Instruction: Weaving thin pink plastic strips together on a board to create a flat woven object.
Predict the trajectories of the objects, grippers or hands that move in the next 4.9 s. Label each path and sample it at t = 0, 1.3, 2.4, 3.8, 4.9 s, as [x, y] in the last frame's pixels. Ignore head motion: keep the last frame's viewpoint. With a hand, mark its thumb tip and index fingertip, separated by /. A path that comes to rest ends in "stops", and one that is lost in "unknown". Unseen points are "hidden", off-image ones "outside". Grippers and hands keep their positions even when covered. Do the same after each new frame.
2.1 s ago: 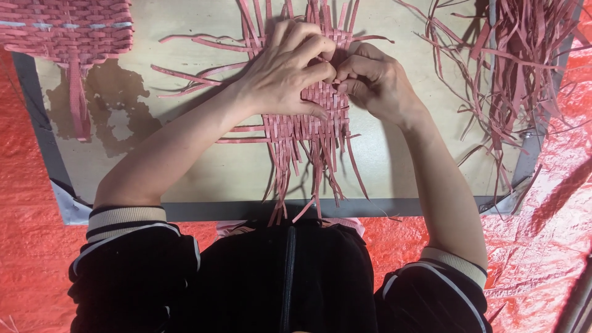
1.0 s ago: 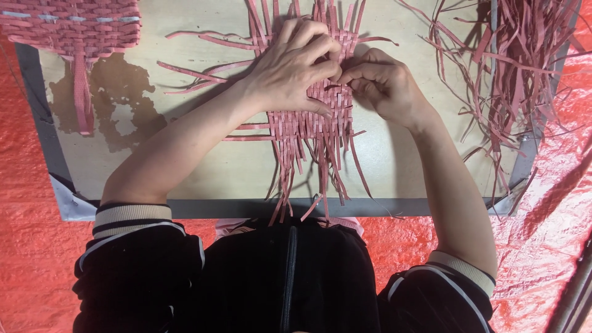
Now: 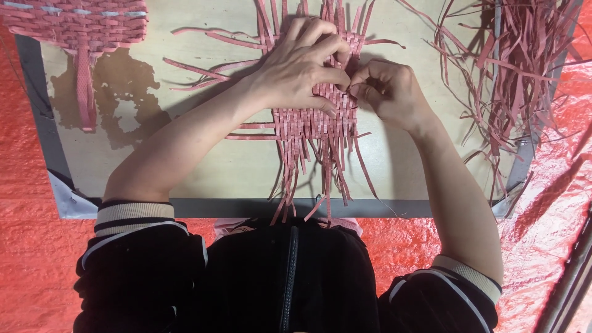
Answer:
partly woven pink strip mat: [312, 81] [312, 86] [306, 90] [304, 90] [299, 92]
left hand: [339, 119]/[341, 83] [278, 61]/[278, 58] [303, 136]/[298, 95] [326, 102]/[323, 103] [320, 95]/[319, 103]
right hand: [354, 89]/[352, 89] [341, 93]/[341, 87] [347, 109]/[352, 104] [338, 113]/[342, 106] [328, 116]/[330, 108]

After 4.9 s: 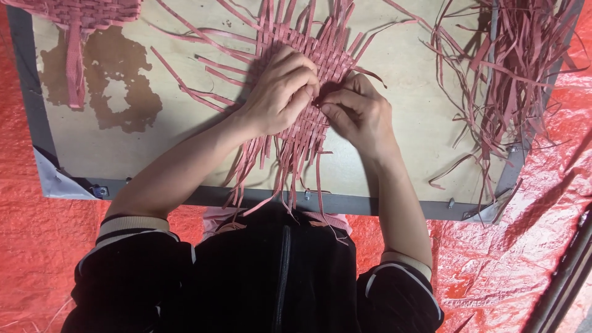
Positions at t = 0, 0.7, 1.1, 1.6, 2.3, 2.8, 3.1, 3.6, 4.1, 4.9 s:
left hand: [313, 86]/[312, 95] [303, 86]/[310, 89] [306, 102]/[314, 97] [311, 109]/[319, 100] [315, 101]/[319, 96] [311, 126]/[316, 107] [310, 116]/[307, 111] [315, 119]/[312, 111] [314, 114]/[308, 115] [309, 111]/[313, 116]
right hand: [320, 108]/[322, 100] [319, 101]/[326, 102] [329, 103]/[323, 109] [334, 118]/[330, 110] [333, 117]/[329, 115] [336, 112]/[326, 118] [332, 131]/[324, 122] [316, 116]/[314, 112] [321, 116]/[318, 117] [317, 117]/[319, 114]

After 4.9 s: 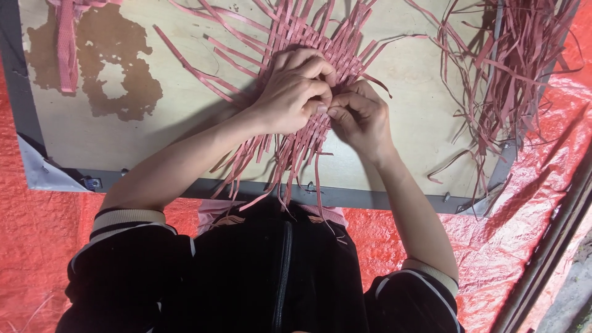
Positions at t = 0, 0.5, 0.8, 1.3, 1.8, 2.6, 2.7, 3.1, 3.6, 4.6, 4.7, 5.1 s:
left hand: [316, 103]/[321, 108] [315, 97]/[320, 94] [316, 101]/[318, 94] [306, 122]/[303, 82] [306, 119]/[334, 100] [320, 136]/[341, 88] [320, 134]/[343, 86] [319, 135]/[342, 85] [320, 135]/[341, 85] [320, 133]/[342, 84] [320, 134]/[341, 86] [317, 133]/[346, 78]
right hand: [327, 109]/[329, 106] [340, 113]/[337, 114] [337, 113]/[335, 115] [353, 95]/[351, 103] [338, 104]/[344, 100] [351, 100]/[350, 101] [348, 100]/[351, 99] [344, 107]/[344, 91] [338, 102]/[341, 100] [346, 106]/[342, 101] [343, 103]/[343, 102] [345, 101]/[345, 93]

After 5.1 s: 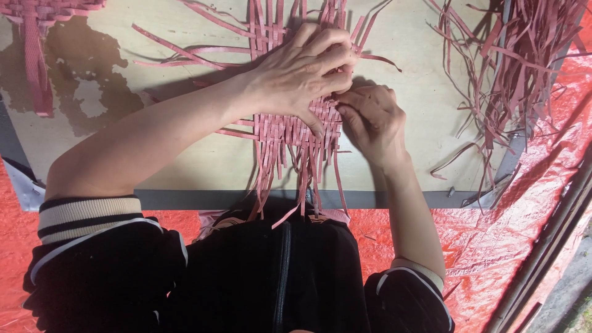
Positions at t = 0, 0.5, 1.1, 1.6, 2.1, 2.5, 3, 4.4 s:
left hand: [313, 137]/[340, 78] [319, 138]/[340, 83] [328, 134]/[326, 94] [327, 132]/[326, 96] [331, 138]/[325, 99] [336, 112]/[328, 101] [333, 100]/[331, 87] [330, 90]/[335, 98]
right hand: [339, 106]/[339, 97] [346, 107]/[346, 100] [342, 108]/[349, 108] [333, 121]/[346, 109] [341, 117]/[351, 113] [352, 109]/[351, 115] [341, 113]/[353, 115] [353, 100]/[354, 104]

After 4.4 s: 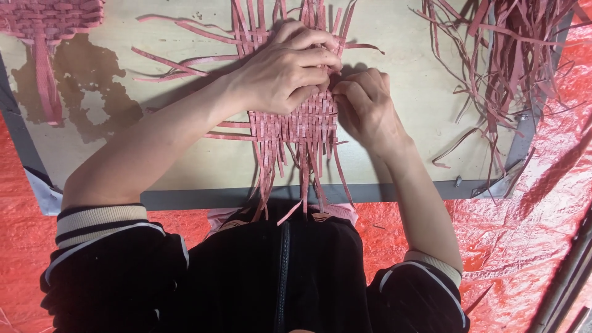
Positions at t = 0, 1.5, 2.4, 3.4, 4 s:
right hand: [337, 90]/[337, 93] [336, 87]/[331, 88] [335, 94]/[337, 90] [342, 82]/[343, 82] [338, 87]/[340, 97]

